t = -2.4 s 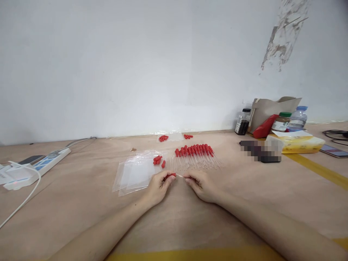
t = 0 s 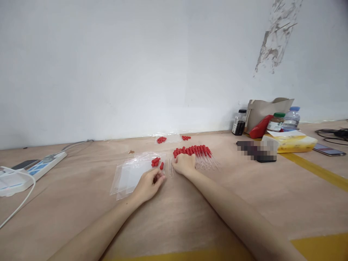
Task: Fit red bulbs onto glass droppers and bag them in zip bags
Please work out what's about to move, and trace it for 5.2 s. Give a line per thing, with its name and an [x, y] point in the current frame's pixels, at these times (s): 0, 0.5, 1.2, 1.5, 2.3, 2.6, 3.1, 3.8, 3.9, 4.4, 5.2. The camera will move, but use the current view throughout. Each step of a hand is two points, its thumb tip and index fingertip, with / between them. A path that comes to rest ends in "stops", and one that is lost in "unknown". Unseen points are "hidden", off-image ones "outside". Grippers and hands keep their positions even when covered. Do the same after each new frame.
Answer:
red rubber bulb: [162, 166] [161, 165] [174, 181] [174, 182] [172, 188] [172, 188] [173, 188] [183, 152] [186, 152] [185, 154] hidden
glass dropper tube: hidden hidden [189, 173] [184, 181] [184, 186] [184, 187] [182, 187] [188, 161] hidden hidden hidden
left hand: [164, 177]/[163, 180] [162, 166]/[159, 171] [175, 182]/[177, 179] [177, 185]/[176, 184] [178, 188]/[179, 190] [178, 189]/[179, 191] [177, 189]/[179, 190] [162, 179]/[161, 181] [161, 179]/[161, 182] [162, 179]/[162, 181] [158, 160]/[155, 161]
right hand: [174, 160]/[178, 163] [171, 162]/[173, 161] [195, 175]/[191, 175] [191, 183]/[189, 185] [191, 185]/[185, 186] [190, 186]/[187, 189] [186, 187]/[185, 190] [188, 157]/[190, 163] [185, 156]/[187, 162] [183, 158]/[187, 162] [168, 162]/[171, 162]

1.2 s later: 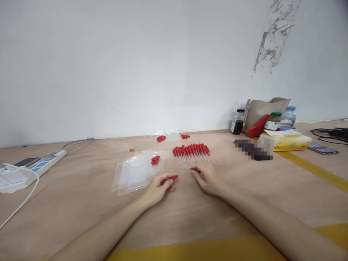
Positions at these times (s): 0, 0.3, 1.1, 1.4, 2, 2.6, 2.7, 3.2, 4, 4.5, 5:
red rubber bulb: [173, 178] [173, 178] [171, 184] [172, 184] [172, 184] [182, 150] [185, 150] [184, 152] hidden hidden hidden
glass dropper tube: [188, 170] [183, 177] [183, 183] [183, 183] [181, 183] [187, 159] hidden hidden hidden hidden hidden
red rubber bulb: hidden hidden hidden hidden hidden hidden hidden hidden [156, 157] [158, 153] [168, 186]
left hand: [174, 179]/[177, 176] [177, 181]/[175, 181] [177, 185]/[178, 187] [177, 186]/[178, 187] [176, 185]/[178, 186] [161, 176]/[161, 178] [161, 176]/[161, 179] [161, 176]/[161, 178] [158, 158]/[155, 159] [157, 156]/[156, 156] [173, 187]/[175, 188]
right hand: [194, 172]/[190, 172] [190, 180]/[187, 182] [190, 181]/[184, 183] [189, 183]/[186, 186] [185, 183]/[184, 187] [187, 155]/[188, 161] [184, 154]/[186, 160] [182, 156]/[186, 160] [167, 160]/[171, 160] [169, 161]/[170, 162] [197, 169]/[192, 169]

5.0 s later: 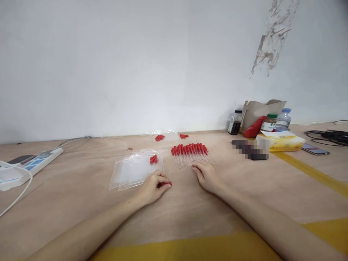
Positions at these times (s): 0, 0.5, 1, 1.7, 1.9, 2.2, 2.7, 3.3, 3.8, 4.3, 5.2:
red rubber bulb: [166, 184] [170, 178] [172, 183] [171, 188] [171, 188] [171, 178] [175, 150] hidden hidden hidden hidden
glass dropper tube: [190, 166] [180, 178] [181, 182] [182, 186] [181, 187] [181, 180] [177, 157] hidden hidden hidden hidden
red rubber bulb: hidden hidden hidden hidden hidden hidden hidden hidden [151, 160] [170, 172] [171, 178]
glass dropper tube: hidden hidden hidden hidden hidden hidden hidden hidden hidden [187, 153] [181, 179]
left hand: [171, 185]/[173, 186] [173, 181]/[174, 181] [174, 183]/[177, 183] [177, 189]/[178, 191] [176, 188]/[178, 190] [170, 180]/[174, 173] [150, 168]/[150, 161] [152, 167]/[152, 159] [154, 160]/[151, 163] [171, 173]/[173, 167] [175, 180]/[176, 181]
right hand: [195, 167]/[190, 167] [188, 180]/[185, 181] [187, 182]/[183, 183] [186, 184]/[186, 188] [185, 185]/[186, 190] [186, 181]/[186, 184] [178, 157]/[176, 153] [167, 158]/[168, 160] [163, 164]/[164, 165] [191, 157]/[188, 154] [187, 181]/[184, 183]

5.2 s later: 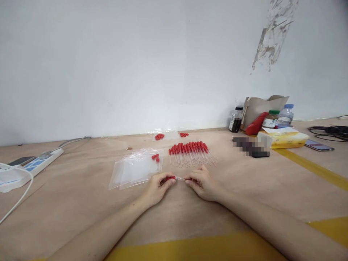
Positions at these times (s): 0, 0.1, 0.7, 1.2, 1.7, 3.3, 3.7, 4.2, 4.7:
red rubber bulb: [171, 178] [172, 179] [172, 185] [171, 178] [174, 150] hidden hidden hidden hidden
red rubber bulb: [154, 157] [154, 157] [154, 157] [154, 157] [154, 157] [154, 153] [165, 165] [169, 175] [168, 177]
glass dropper tube: hidden hidden hidden hidden hidden hidden [180, 163] [181, 176] [179, 179]
left hand: [175, 180]/[176, 180] [175, 181]/[177, 182] [178, 185]/[178, 188] [173, 179]/[178, 178] [152, 167]/[150, 161] [153, 155]/[154, 155] [164, 168]/[168, 163] [171, 176]/[171, 177] [172, 179]/[174, 178]
right hand: [188, 181]/[184, 182] [188, 181]/[184, 182] [188, 181]/[185, 184] [183, 180]/[183, 182] [175, 154]/[176, 160] [161, 158]/[165, 159] [182, 162]/[181, 165] [189, 179]/[186, 180] [186, 181]/[184, 183]

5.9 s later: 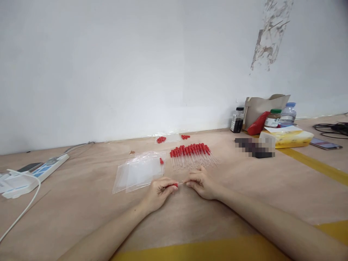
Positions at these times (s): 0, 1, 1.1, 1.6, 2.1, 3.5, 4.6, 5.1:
red rubber bulb: [175, 186] [171, 180] [176, 173] [183, 150] [179, 152] hidden hidden hidden
glass dropper tube: [183, 183] [180, 180] [186, 177] hidden hidden hidden hidden hidden
red rubber bulb: [162, 161] [162, 161] [162, 161] [162, 161] [162, 161] [169, 176] [172, 185] [171, 187]
glass dropper tube: hidden hidden hidden hidden hidden [184, 171] [181, 184] [181, 186]
left hand: [177, 186]/[180, 187] [173, 182]/[176, 176] [167, 178]/[168, 166] [153, 173]/[152, 166] [155, 173]/[155, 168] [171, 178]/[173, 177] [174, 185]/[177, 187] [176, 188]/[176, 192]
right hand: [188, 183]/[184, 185] [185, 181]/[186, 183] [190, 176]/[190, 180] [182, 154]/[185, 160] [179, 155]/[182, 158] [192, 173]/[187, 174] [188, 184]/[187, 188] [188, 183]/[188, 187]

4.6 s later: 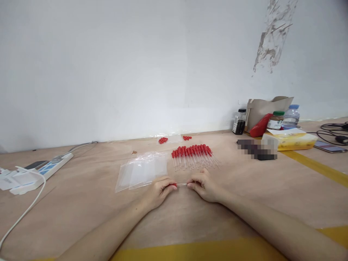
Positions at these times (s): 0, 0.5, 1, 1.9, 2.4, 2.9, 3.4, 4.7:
red rubber bulb: [173, 185] [173, 188] [172, 190] [166, 161] [170, 154] stops
glass dropper tube: [183, 185] [183, 186] [182, 188] [174, 179] [172, 164] stops
clear zip bag: [150, 168] [150, 168] [150, 168] [150, 168] [150, 168] [150, 168] [159, 166] [178, 188]
left hand: [176, 186]/[178, 188] [177, 188]/[177, 192] [177, 190]/[177, 193] [176, 167]/[172, 166] [173, 153]/[173, 154] unknown
right hand: [189, 184]/[188, 189] [189, 183]/[189, 187] [187, 185]/[190, 191] [181, 188]/[182, 190] [192, 181]/[191, 185] [191, 181]/[192, 186] [194, 177]/[193, 178] [202, 165]/[199, 163]

